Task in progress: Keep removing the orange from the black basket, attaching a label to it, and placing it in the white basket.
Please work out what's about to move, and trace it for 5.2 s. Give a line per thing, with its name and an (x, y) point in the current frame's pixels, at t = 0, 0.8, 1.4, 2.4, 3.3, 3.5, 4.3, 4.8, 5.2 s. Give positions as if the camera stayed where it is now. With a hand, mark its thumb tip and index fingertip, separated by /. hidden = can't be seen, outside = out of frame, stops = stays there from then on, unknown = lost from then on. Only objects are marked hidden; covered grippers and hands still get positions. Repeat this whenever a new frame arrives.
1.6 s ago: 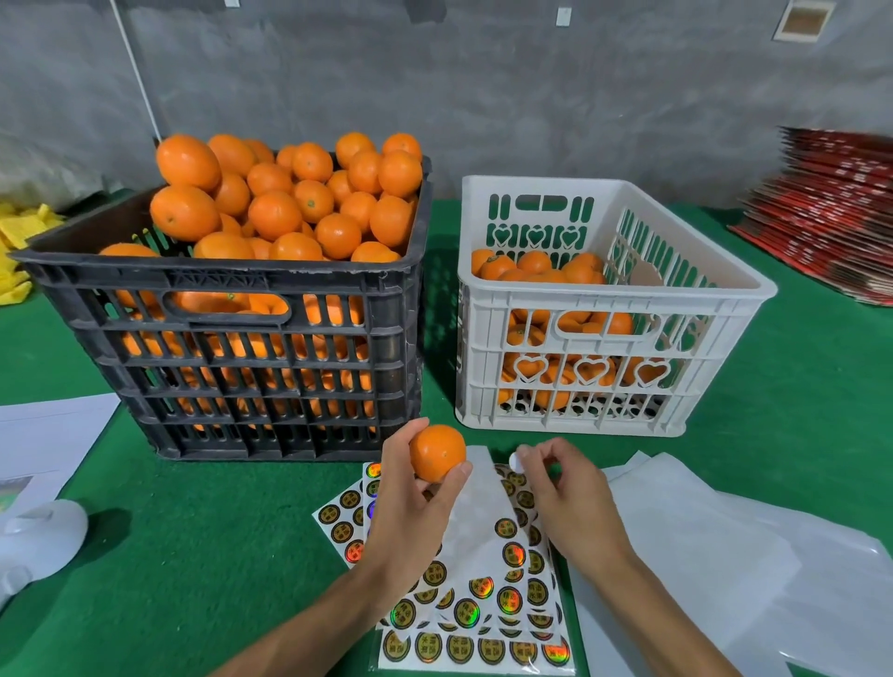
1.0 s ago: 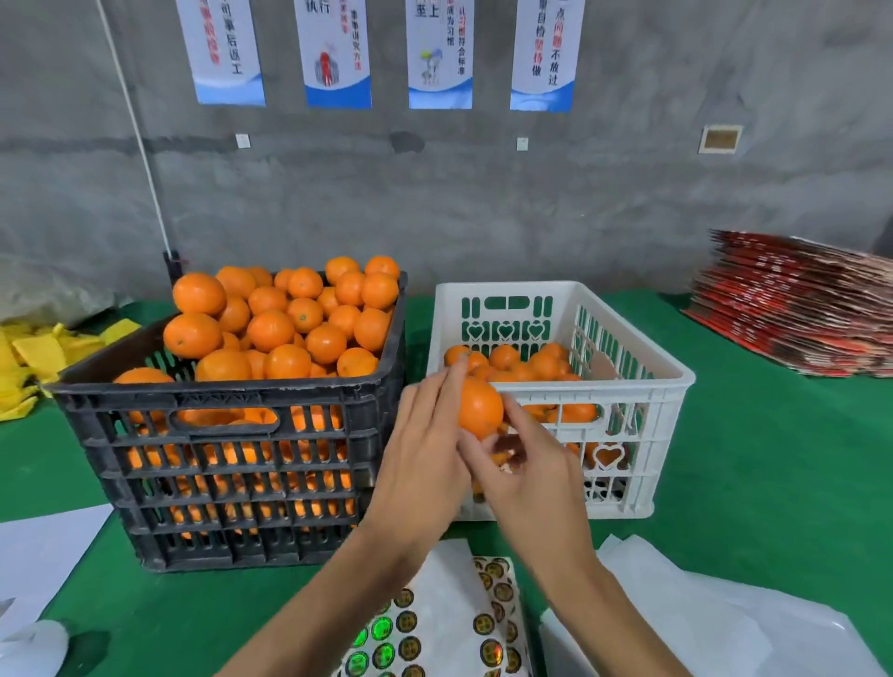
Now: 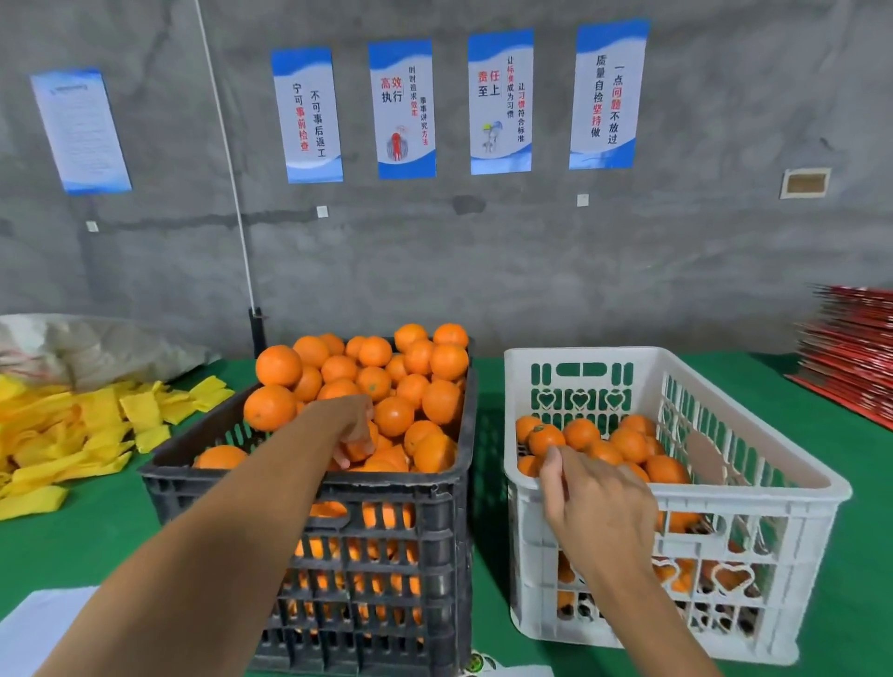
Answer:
orange: (357, 440) (523, 599) outside (502, 676) (485, 671) stops
left hand: (368, 451)/(369, 411) (532, 630)/(504, 540) outside/(497, 653) outside/(482, 636) outside/(471, 625) stops
right hand: (565, 450)/(564, 487) (533, 624)/(542, 552) outside outside outside outside outside outside outside

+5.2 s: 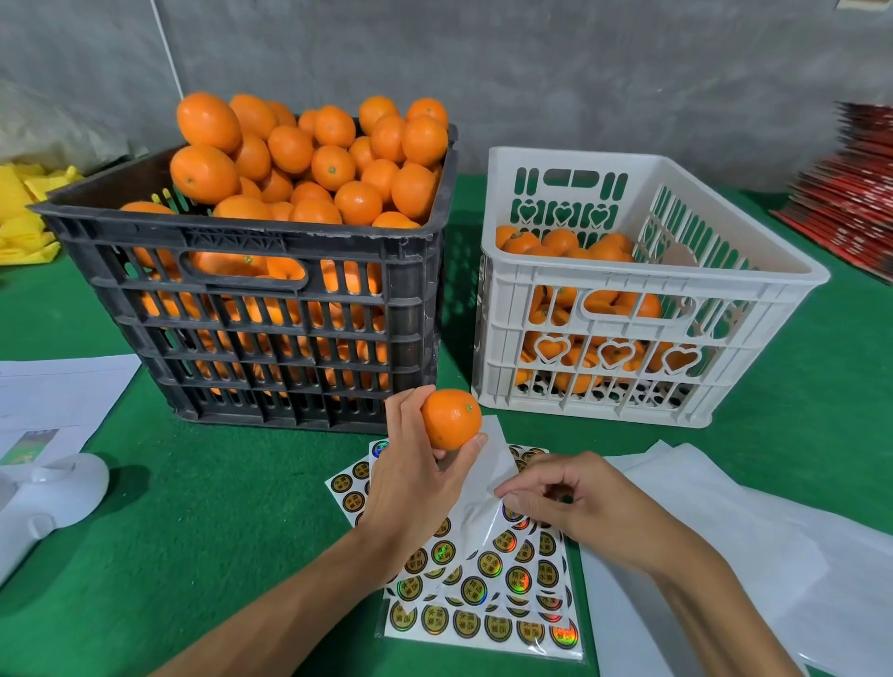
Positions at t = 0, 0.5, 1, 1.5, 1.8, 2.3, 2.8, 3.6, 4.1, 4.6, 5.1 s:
orange: (451, 419) (450, 419) (452, 417) (449, 419) (465, 427) (475, 372) (535, 270) (637, 238) stops
orange: hidden hidden hidden hidden hidden hidden hidden (401, 124) (501, 417) (443, 427) (439, 427)
round sticker: (511, 505) (511, 505) (509, 509) (517, 494) (533, 417) hidden hidden hidden hidden hidden hidden
left hand: (481, 441)/(437, 388) (482, 441)/(437, 389) (483, 442)/(438, 390) (484, 441)/(439, 391) (498, 457)/(457, 394) (514, 403)/(478, 323) (481, 166)/(484, 146) (420, 160)/(413, 106) (539, 442)/(534, 381) (463, 431)/(442, 392) (458, 429)/(441, 392)
right hand: (508, 501)/(494, 492) (508, 526)/(495, 494) (508, 505)/(498, 499) (512, 486)/(513, 505) (535, 413)/(534, 428) (482, 403)/(516, 360) (559, 245)/(575, 197) (485, 254)/(503, 220) (523, 428)/(508, 393) (533, 461)/(537, 490) (509, 479)/(501, 460)

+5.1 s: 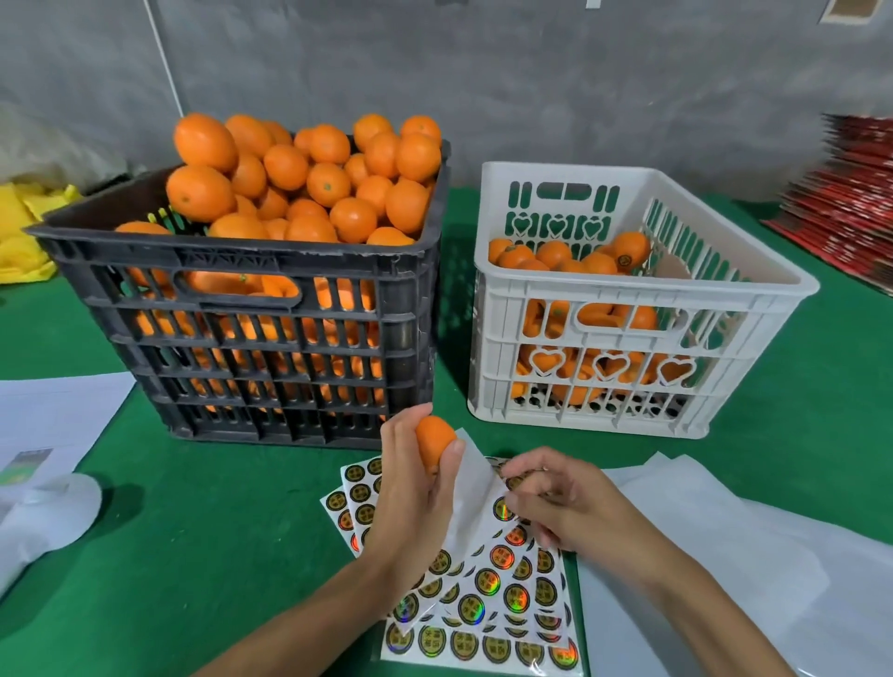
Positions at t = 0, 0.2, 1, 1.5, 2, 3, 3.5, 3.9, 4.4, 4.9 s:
orange: (434, 442) (436, 443) (436, 444) (436, 445) (439, 442) (534, 246) (500, 240) (499, 238) (508, 255) (508, 255)
large orange: (199, 193) (199, 193) (199, 193) (199, 193) (199, 193) (199, 193) (200, 195) (273, 143) (467, 364) (440, 428)
sheet of round stickers: (465, 528) (464, 527) (465, 527) (465, 528) (470, 527) (444, 451) (444, 451) (444, 451) (444, 451) (462, 532)
round sticker: (504, 508) (504, 508) (505, 520) (504, 519) (510, 451) hidden hidden hidden (519, 257) (519, 257)
left hand: (453, 444)/(436, 407) (454, 446)/(436, 407) (455, 446)/(434, 405) (456, 445)/(436, 406) (458, 440)/(439, 400) (445, 145)/(433, 159) (244, 214)/(226, 166) (300, 160)/(307, 109) (467, 406)/(493, 357) (454, 458)/(453, 405)
right hand: (505, 494)/(497, 475) (503, 520)/(480, 487) (502, 525)/(491, 509) (498, 520)/(488, 507) (520, 452)/(511, 440) (540, 206)/(548, 164) (484, 236)/(501, 214) (480, 225)/(493, 205) (479, 413)/(511, 347) (517, 441)/(528, 488)

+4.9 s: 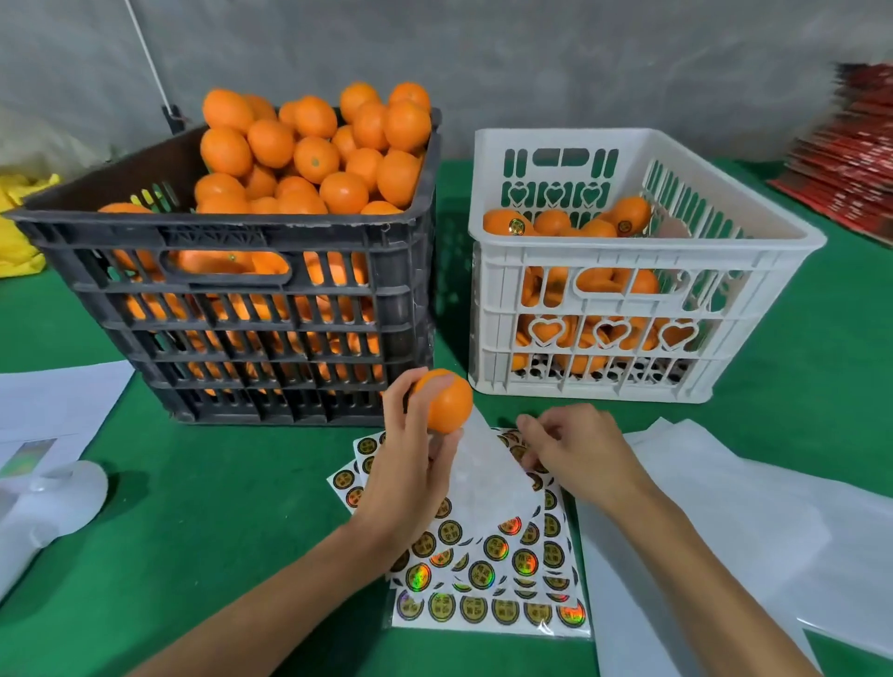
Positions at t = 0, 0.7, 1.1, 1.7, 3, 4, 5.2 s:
large orange: (441, 401) (435, 392) (437, 382) (462, 392) (451, 402) (513, 298) (545, 215)
sheet of round stickers: (467, 503) (464, 487) (470, 477) (487, 479) (474, 509) stops
round sticker: hidden hidden hidden hidden (517, 489) (561, 287) (532, 207)
left hand: (456, 431)/(453, 377) (453, 417)/(440, 368) (456, 414)/(434, 357) (482, 424)/(448, 354) (467, 415)/(437, 371) (538, 327)/(529, 249) (378, 145)/(355, 86)
right hand: (519, 412)/(532, 457) (475, 456)/(474, 446) (500, 446)/(495, 456) (498, 424)/(507, 449) (507, 484)/(497, 467) (576, 277)/(542, 279) (564, 212)/(550, 236)

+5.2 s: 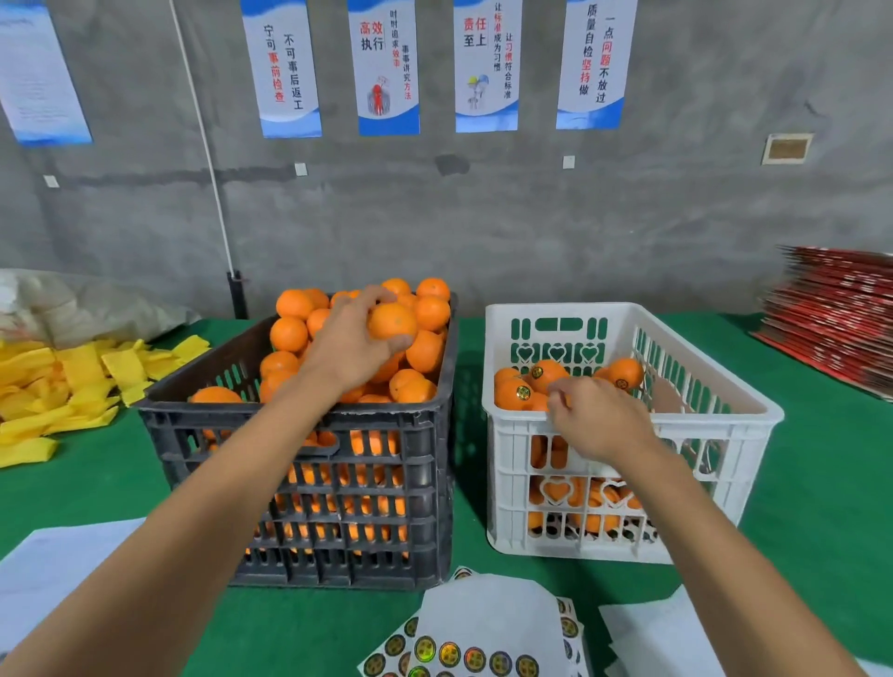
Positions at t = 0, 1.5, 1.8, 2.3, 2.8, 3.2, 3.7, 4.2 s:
orange: (392, 322) (474, 588) (469, 595) (469, 597) (471, 597) (469, 596) stops
left hand: (410, 340)/(395, 301) (487, 622)/(457, 556) (478, 620)/(454, 570) (479, 621)/(450, 567) (480, 623)/(452, 568) (480, 621)/(451, 567) (476, 617)/(449, 566) (473, 614)/(447, 566)
right hand: (558, 389)/(550, 406) (505, 639)/(492, 579) outside/(513, 604) (513, 667)/(507, 632) outside/(504, 628) outside/(520, 664) outside/(513, 642) (511, 670)/(514, 639)

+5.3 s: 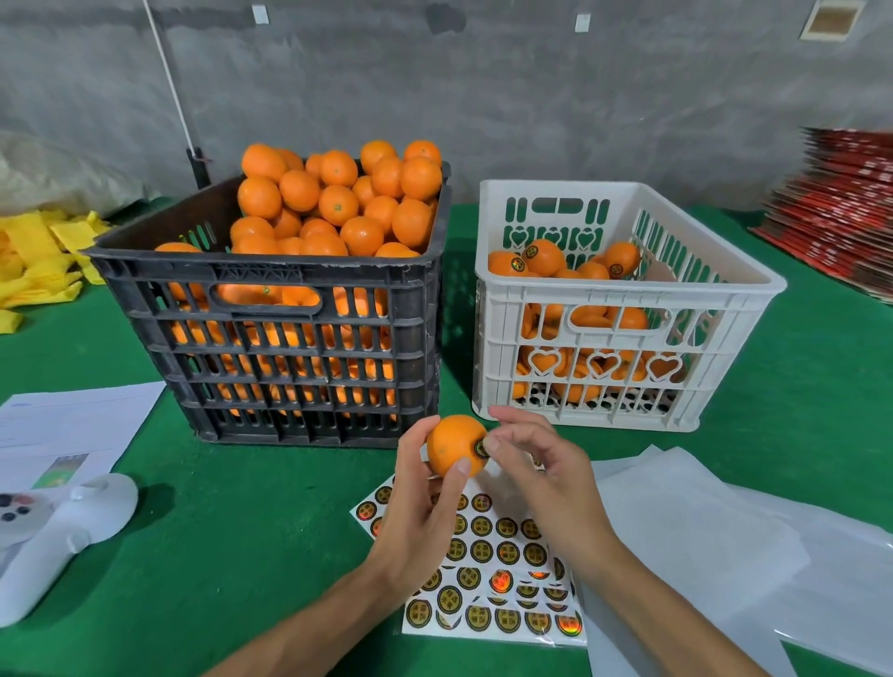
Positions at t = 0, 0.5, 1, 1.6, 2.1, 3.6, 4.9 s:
orange: (456, 445) (511, 310) (514, 256) (514, 252) hidden hidden hidden
orange: (420, 177) (420, 177) (420, 177) (432, 174) (498, 281) (434, 433) (526, 239)
left hand: (467, 463)/(443, 419) (541, 300)/(522, 268) (472, 175)/(473, 158) (427, 179)/(445, 164) (528, 316)/(511, 243) (448, 435)/(426, 402) (460, 146)/(467, 138)
right hand: (490, 443)/(484, 442) (560, 296)/(546, 278) (529, 228)/(537, 200) (520, 236)/(529, 214) (455, 310)/(504, 219) (477, 508)/(470, 493) (535, 198)/(544, 170)

